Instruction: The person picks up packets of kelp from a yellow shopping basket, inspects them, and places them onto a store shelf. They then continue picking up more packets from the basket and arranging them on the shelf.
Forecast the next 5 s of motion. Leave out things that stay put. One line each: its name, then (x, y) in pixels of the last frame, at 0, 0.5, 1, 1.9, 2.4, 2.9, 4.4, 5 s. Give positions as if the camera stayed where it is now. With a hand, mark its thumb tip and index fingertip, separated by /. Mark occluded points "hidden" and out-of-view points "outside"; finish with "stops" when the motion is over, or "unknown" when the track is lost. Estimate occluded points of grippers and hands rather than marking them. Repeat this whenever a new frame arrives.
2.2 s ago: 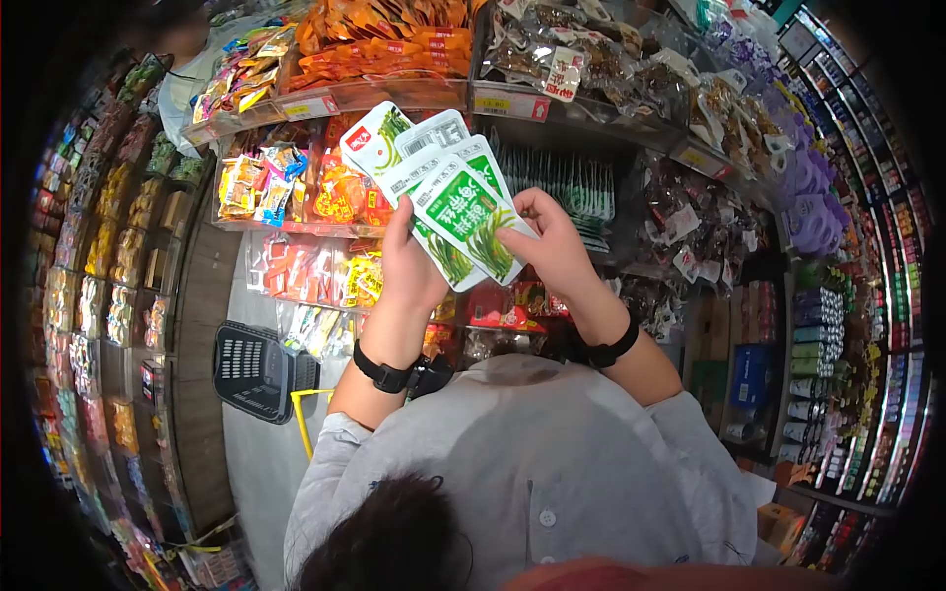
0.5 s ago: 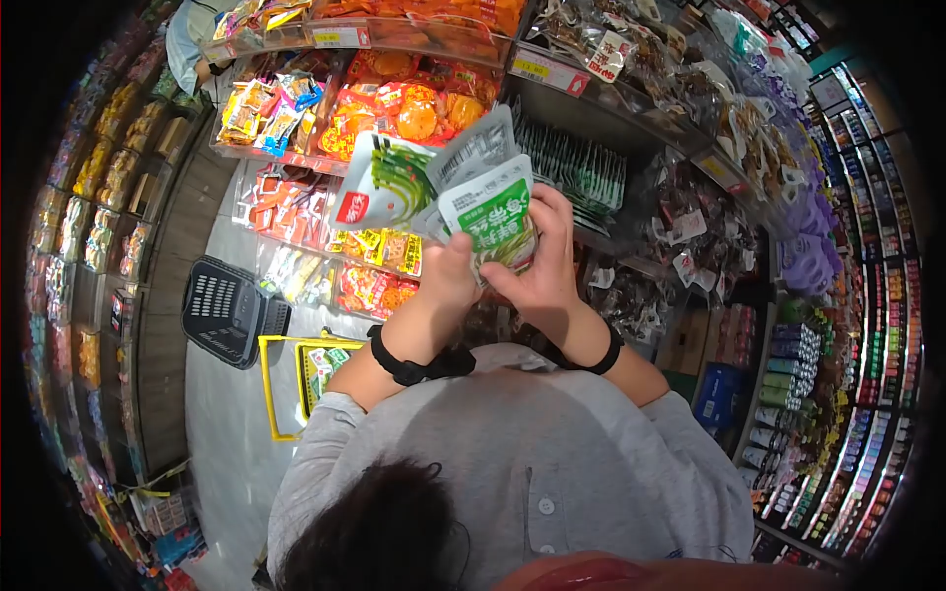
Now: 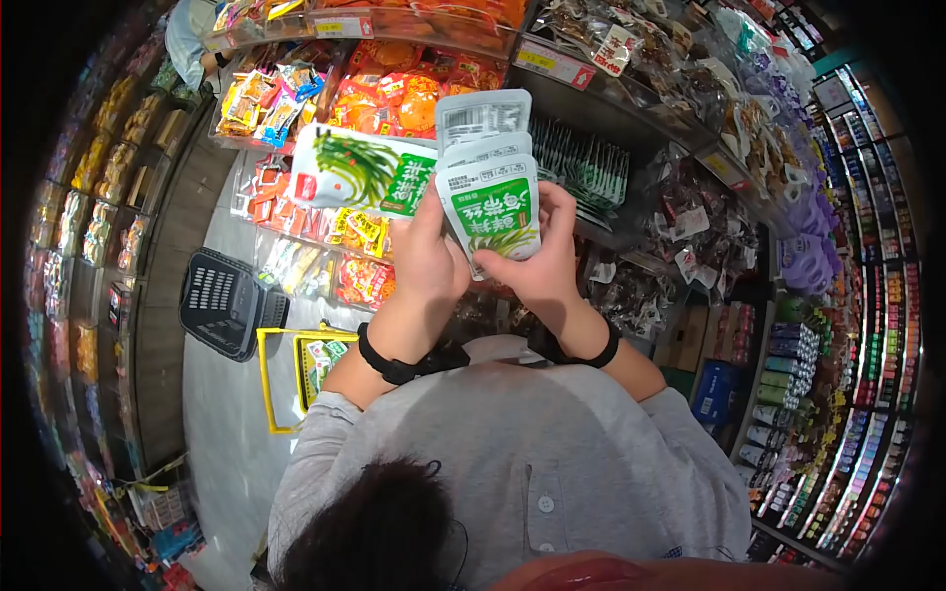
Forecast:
stack of green and white kelp packets: (491, 201) (600, 197) (571, 202) (632, 222) (524, 227) (606, 210) (560, 265) (579, 312)
a few green and white kelp packets: (365, 171) (394, 138) (402, 127) (383, 123) (419, 169) (471, 147) (517, 188) (533, 214)
left hand: (429, 180)/(458, 160) (471, 149)/(465, 127) (464, 152)/(460, 127) (442, 156)/(457, 128) (488, 175)/(495, 183) (517, 193)/(506, 149) (514, 189)/(527, 169) (499, 259)/(531, 189)
right hand: (477, 250)/(523, 191) (584, 235)/(561, 185) (556, 251)/(560, 204) (643, 261)/(591, 230) (543, 271)/(488, 216) (625, 260)/(584, 201) (570, 306)/(576, 275) (594, 308)/(615, 264)

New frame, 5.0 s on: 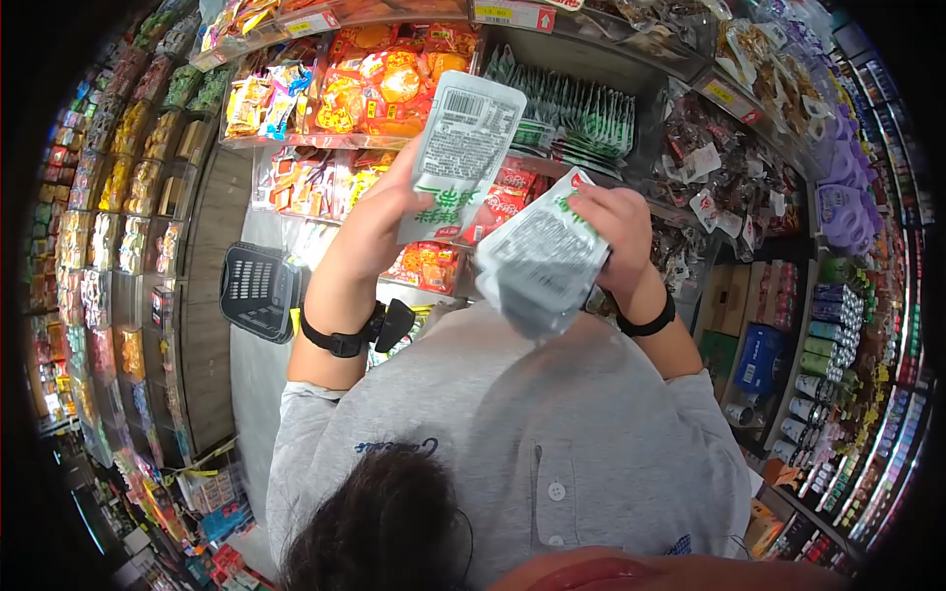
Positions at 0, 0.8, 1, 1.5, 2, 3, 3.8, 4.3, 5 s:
stack of green and white kelp packets: (542, 257) (517, 236) (486, 225) (518, 134) (477, 130) (514, 117) (522, 154) (531, 218) (517, 148)
left hand: (424, 205)/(465, 132) (498, 179)/(495, 176) (505, 163)/(520, 165) (455, 117)/(483, 98) (477, 135)/(502, 120) (454, 105)/(428, 60) (394, 114)/(473, 116) (501, 172)/(565, 235) (523, 141)/(503, 120)
right hand: (564, 253)/(576, 199) (544, 285)/(513, 222) (513, 261)/(498, 205) (498, 187)/(512, 138) (486, 149)/(502, 87) (532, 142)/(575, 104) (549, 210)/(579, 130) (571, 239)/(551, 157) (514, 166)/(534, 116)

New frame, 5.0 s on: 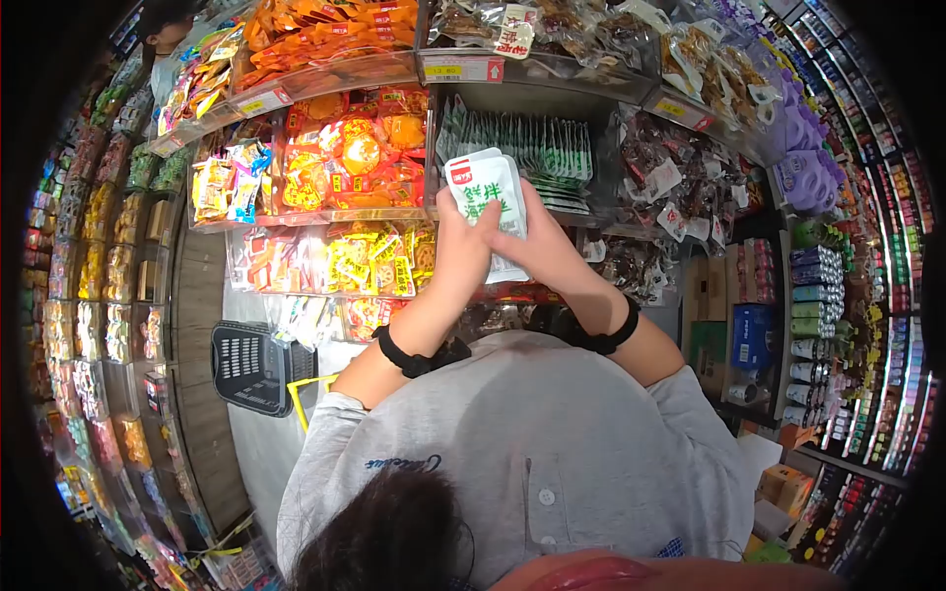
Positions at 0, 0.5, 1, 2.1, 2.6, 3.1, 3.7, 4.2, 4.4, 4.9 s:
stack of green and white kelp packets: (489, 211) (501, 165) (479, 126) (466, 117) (464, 124) hidden hidden hidden hidden hidden
left hand: (493, 203)/(470, 184) (509, 159)/(473, 148) (481, 131)/(441, 111) (489, 167)/(473, 127) (474, 168)/(469, 151) (478, 138)/(473, 136) (471, 130)/(465, 129) (472, 126)/(466, 124) (476, 124)/(470, 124) (469, 143)/(467, 144)
right hand: (490, 231)/(501, 177) (511, 157)/(503, 146) (489, 112)/(474, 116) (481, 121)/(480, 121) (488, 118)/(484, 117) (495, 118)/(489, 113) (485, 122)/(485, 115) (484, 130)/(486, 127) (487, 132)/(490, 127) (491, 141)/(493, 139)

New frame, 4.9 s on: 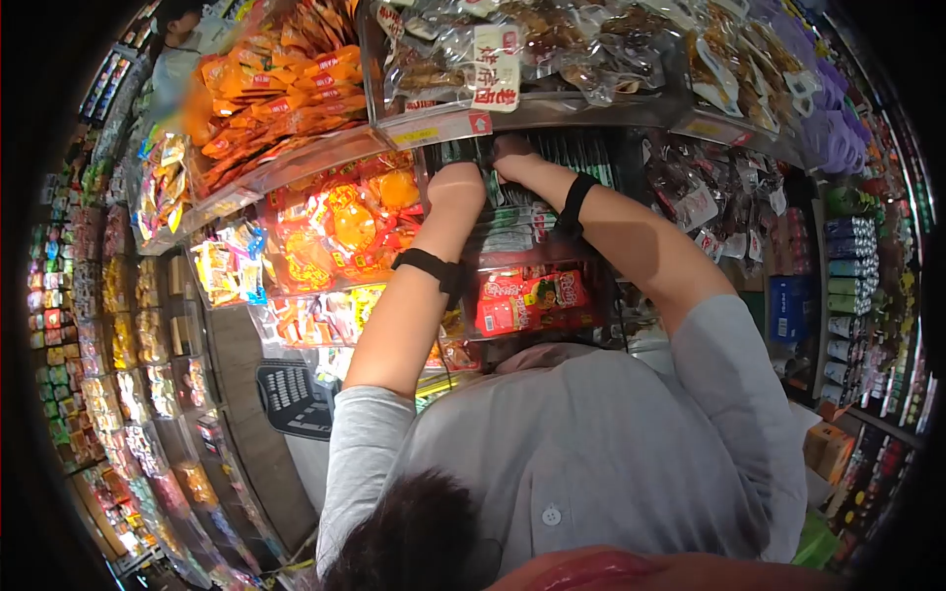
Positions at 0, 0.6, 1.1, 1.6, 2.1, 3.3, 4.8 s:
single green and white kelp packet: hidden hidden hidden hidden hidden (557, 171) (603, 192)
left hand: (470, 184)/(469, 182) (481, 243)/(478, 221) (485, 213)/(472, 175) (487, 203)/(472, 166) (483, 199)/(473, 168) (488, 193)/(478, 159) (477, 153)/(468, 131)
right hand: (495, 169)/(497, 164) (483, 170)/(495, 170) (491, 165)/(492, 163) (500, 166)/(497, 161) (499, 154)/(503, 153) (549, 147)/(554, 143) (613, 177)/(611, 193)

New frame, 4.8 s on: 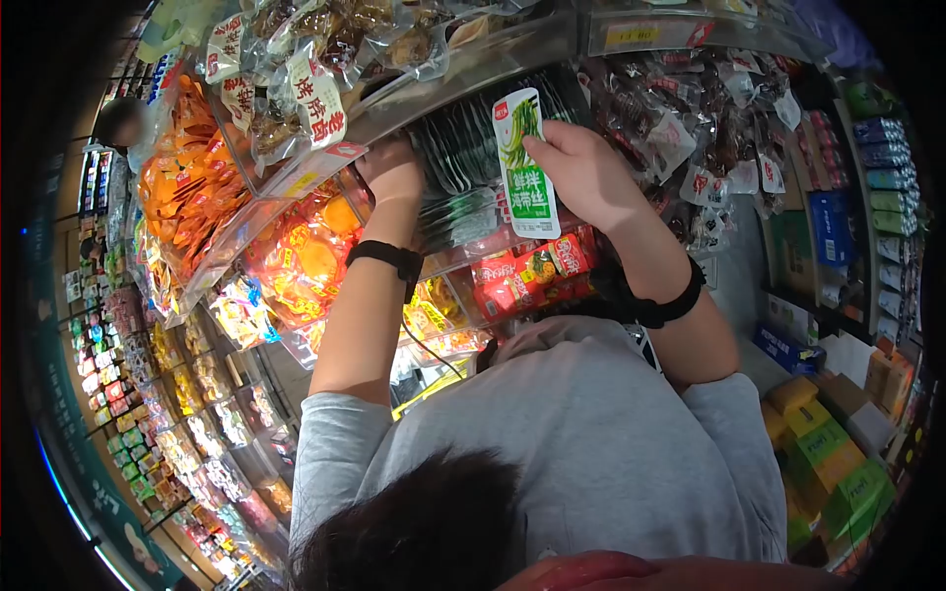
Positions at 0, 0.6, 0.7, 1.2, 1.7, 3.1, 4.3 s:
single green and white kelp packet: (525, 163) (543, 167) (547, 166) (536, 170) (552, 175) (704, 277) (560, 177)
left hand: (413, 147)/(395, 129) (412, 140)/(396, 124) (416, 137)/(402, 121) (411, 130)/(399, 116) (456, 151)/(425, 114) (422, 129)/(419, 128) (471, 178)/(473, 150)
right hand: (529, 141)/(540, 158) (550, 148)/(559, 165) (554, 145)/(560, 162) (542, 151)/(550, 164) (559, 156)/(557, 162) (730, 266)/(713, 257) (556, 155)/(572, 160)

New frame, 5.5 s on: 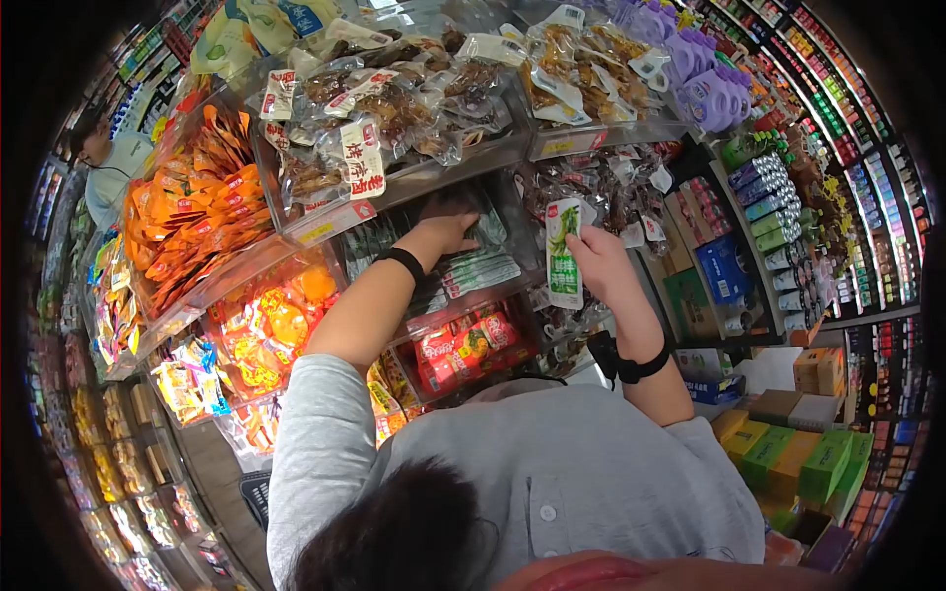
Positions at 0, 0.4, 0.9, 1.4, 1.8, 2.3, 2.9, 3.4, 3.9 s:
single green and white kelp packet: (565, 253) (525, 226) hidden hidden hidden hidden hidden hidden hidden
left hand: (476, 247)/(480, 209) (496, 249)/(500, 221) (492, 250)/(486, 231) (485, 266)/(481, 246) (462, 267)/(452, 242) (393, 355)/(393, 331) (384, 377)/(385, 370) (410, 427)/(410, 418) (494, 535)/(492, 533)
right hand: (570, 237)/(573, 243) (523, 211)/(531, 214) (476, 209)/(480, 207) (478, 234)/(479, 227) (470, 201)/(467, 188) (482, 237)/(488, 239) (468, 233)/(478, 229) (427, 317)/(416, 299) outside

